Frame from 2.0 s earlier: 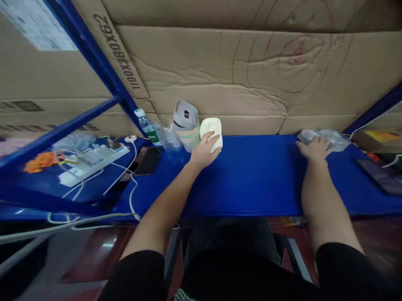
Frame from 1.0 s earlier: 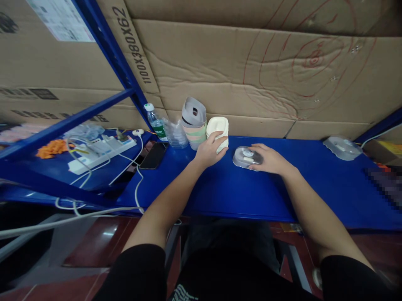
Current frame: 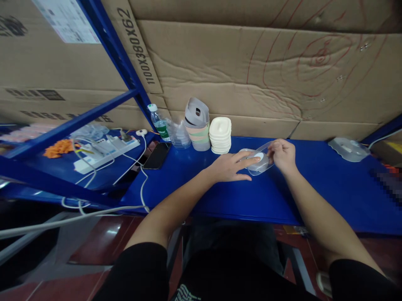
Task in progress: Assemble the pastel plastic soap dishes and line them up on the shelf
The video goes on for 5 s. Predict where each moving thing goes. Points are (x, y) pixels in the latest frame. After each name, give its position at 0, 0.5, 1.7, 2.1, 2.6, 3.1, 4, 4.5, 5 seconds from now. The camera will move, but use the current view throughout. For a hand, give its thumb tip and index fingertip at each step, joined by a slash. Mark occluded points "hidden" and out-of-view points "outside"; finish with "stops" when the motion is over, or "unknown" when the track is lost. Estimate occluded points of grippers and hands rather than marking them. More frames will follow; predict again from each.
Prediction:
clear plastic soap dish lid: (262, 156) (202, 105) (171, 127) (171, 126) (176, 128) stops
gray slotted soap dish: (252, 162) (253, 160) (253, 160) (252, 160) (252, 159) (250, 159) (250, 161) (252, 154) (254, 152)
left hand: (251, 179)/(258, 161) (210, 136)/(198, 122) (178, 126)/(165, 117) (178, 126)/(163, 120) (164, 121)/(154, 116) (247, 170)/(247, 154) (241, 176)/(244, 150) (235, 161)/(239, 148) (242, 165)/(241, 149)
right hand: (273, 140)/(270, 150) (279, 136)/(272, 136) (262, 147)/(261, 145) (251, 165)/(250, 151) (252, 170)/(250, 150) (250, 170)/(247, 151) (250, 169)/(247, 152) (256, 160)/(256, 143) (258, 162)/(258, 138)

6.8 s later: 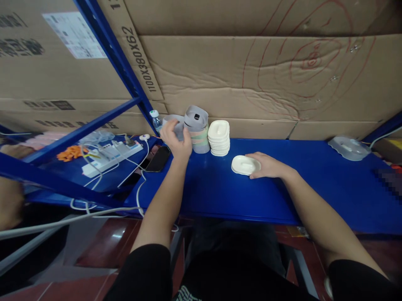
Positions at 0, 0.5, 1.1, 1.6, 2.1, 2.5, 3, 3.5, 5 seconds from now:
cream soap dish insert: (246, 166) (251, 152) (241, 133) (221, 129) (221, 130) (221, 128) (220, 127) (218, 127) (217, 127)
clear plastic soap dish lid: (349, 147) (349, 147) (349, 147) (345, 143) (341, 145) (325, 148) (269, 152) (246, 162) (156, 101)
gray slotted soap dish: (349, 150) (349, 150) (349, 150) (345, 145) (341, 146) (325, 151) (269, 155) (247, 165) (240, 167)
cream soap dish insert: hidden hidden hidden hidden hidden hidden (267, 156) (247, 165) (241, 168)
left hand: (185, 129)/(177, 120) (236, 160)/(239, 152) (231, 151)/(231, 146) (220, 140)/(218, 133) (224, 144)/(221, 131) (230, 153)/(230, 144) (217, 139)/(215, 134) (219, 138)/(216, 130) (170, 121)/(157, 114)
right hand: (250, 178)/(243, 156) (254, 160)/(251, 144) (266, 143)/(268, 129) (327, 143)/(339, 138) (328, 146)/(349, 143) (316, 146)/(332, 146) (273, 165)/(270, 149) (254, 175)/(246, 158) (260, 147)/(258, 144)

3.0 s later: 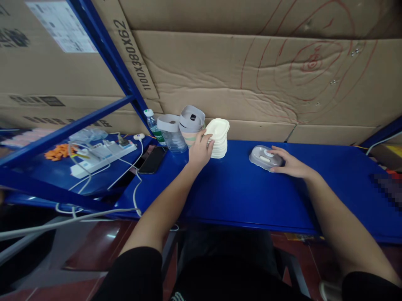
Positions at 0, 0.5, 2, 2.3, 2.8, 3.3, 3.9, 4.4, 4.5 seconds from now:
clear plastic soap dish lid: (266, 156) (243, 167) (146, 101) (146, 103) (147, 106) (131, 104) (105, 101) (116, 105) (116, 104)
gray slotted soap dish: (266, 159) (243, 169) (236, 172) stops
cream soap dish insert: (265, 160) (244, 169) (238, 172) (238, 172) (238, 172) (238, 172) hidden hidden hidden
left hand: (214, 141)/(212, 136) (215, 141)/(213, 132) (164, 122)/(151, 115) (161, 123)/(148, 115) (161, 125)/(149, 118) (148, 124)/(137, 117) (142, 126)/(126, 119) (144, 127)/(130, 120) (145, 127)/(132, 120)
right hand: (270, 169)/(268, 153) (251, 179)/(243, 161) (258, 151)/(255, 147) (255, 153)/(253, 149) (254, 153)/(252, 149) (230, 151)/(230, 144) (151, 133)/(154, 127) (166, 126)/(168, 129) (166, 125)/(169, 129)

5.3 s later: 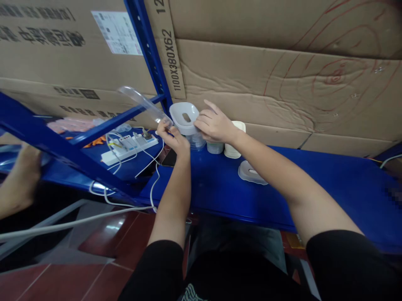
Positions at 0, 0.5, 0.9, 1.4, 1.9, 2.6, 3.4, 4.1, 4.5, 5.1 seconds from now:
gray slotted soap dish: (185, 117) (225, 172) (230, 166) (230, 166) (230, 166) (230, 166) (230, 166) (230, 166) (230, 166) (211, 166)
clear plastic soap dish lid: (144, 104) (223, 124) (236, 138) (236, 139) (174, 95) (190, 128) (196, 129) stops
gray slotted soap dish: (252, 172) (252, 172) (253, 170) (251, 168) (250, 170) (250, 170) (259, 155) (265, 148) (271, 144) (270, 145)
cream soap dish insert: hidden hidden (253, 172) (250, 169) (249, 170) (249, 170) (253, 166) (258, 163) (260, 168) (245, 170)
left hand: (170, 127)/(168, 121) (208, 144)/(208, 136) (219, 147)/(219, 143) (218, 146)/(217, 141) (184, 124)/(184, 122) (197, 128)/(188, 118) (254, 162)/(247, 144) (255, 169)/(249, 140) (255, 181)/(255, 157) (240, 179)/(241, 162)
right hand: (202, 129)/(196, 126) (236, 180)/(229, 177) (252, 185)/(247, 161) (253, 183)/(248, 159) (252, 184)/(247, 161) (252, 183)/(247, 161) (260, 164)/(257, 147) (277, 158)/(267, 146) (286, 150)/(268, 141) (287, 149)/(266, 146)

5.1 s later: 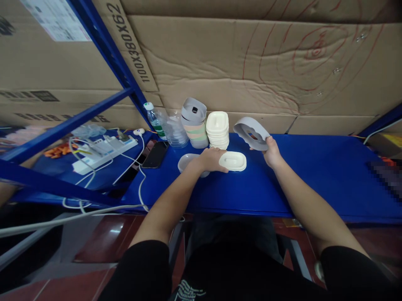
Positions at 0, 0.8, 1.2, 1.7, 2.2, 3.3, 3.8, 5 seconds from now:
gray slotted soap dish: (190, 164) (178, 158) (185, 157) stops
gray slotted soap dish: (252, 134) (262, 138) (265, 147) (263, 145) (263, 137) (261, 137) (260, 146) (238, 158)
left hand: (227, 172)/(227, 154) (206, 164)/(207, 152) (232, 173)/(233, 155) (231, 173)/(232, 154) (238, 177)/(237, 157) (236, 174)/(236, 155) (234, 174)/(233, 152) (232, 170)/(233, 150)
right hand: (269, 137)/(250, 134) (267, 143)/(268, 140) (269, 159)/(267, 147) (265, 157)/(267, 137) (248, 153)/(247, 142) (258, 146)/(256, 138) (257, 156)/(259, 139) (241, 173)/(235, 151)

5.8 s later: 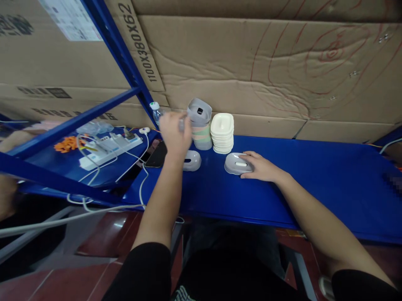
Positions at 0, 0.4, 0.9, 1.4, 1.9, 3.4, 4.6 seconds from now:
clear plastic soap dish lid: (176, 123) (176, 123) (165, 101) (250, 137) (242, 155) (243, 161) (281, 146)
gray slotted soap dish: (239, 164) (240, 164) (239, 164) (242, 164) (242, 164) (243, 165) (281, 149)
left hand: (191, 122)/(188, 117) (181, 125)/(173, 114) (172, 118)/(165, 114) (227, 143)/(225, 148) (228, 147)/(230, 153) (236, 154)/(231, 156) (233, 157)/(227, 152)
right hand: (241, 178)/(237, 157) (241, 177)/(237, 157) (240, 178)/(238, 157) (266, 149)/(270, 124) (254, 151)/(260, 160) (256, 157)/(260, 168) (281, 154)/(281, 143)

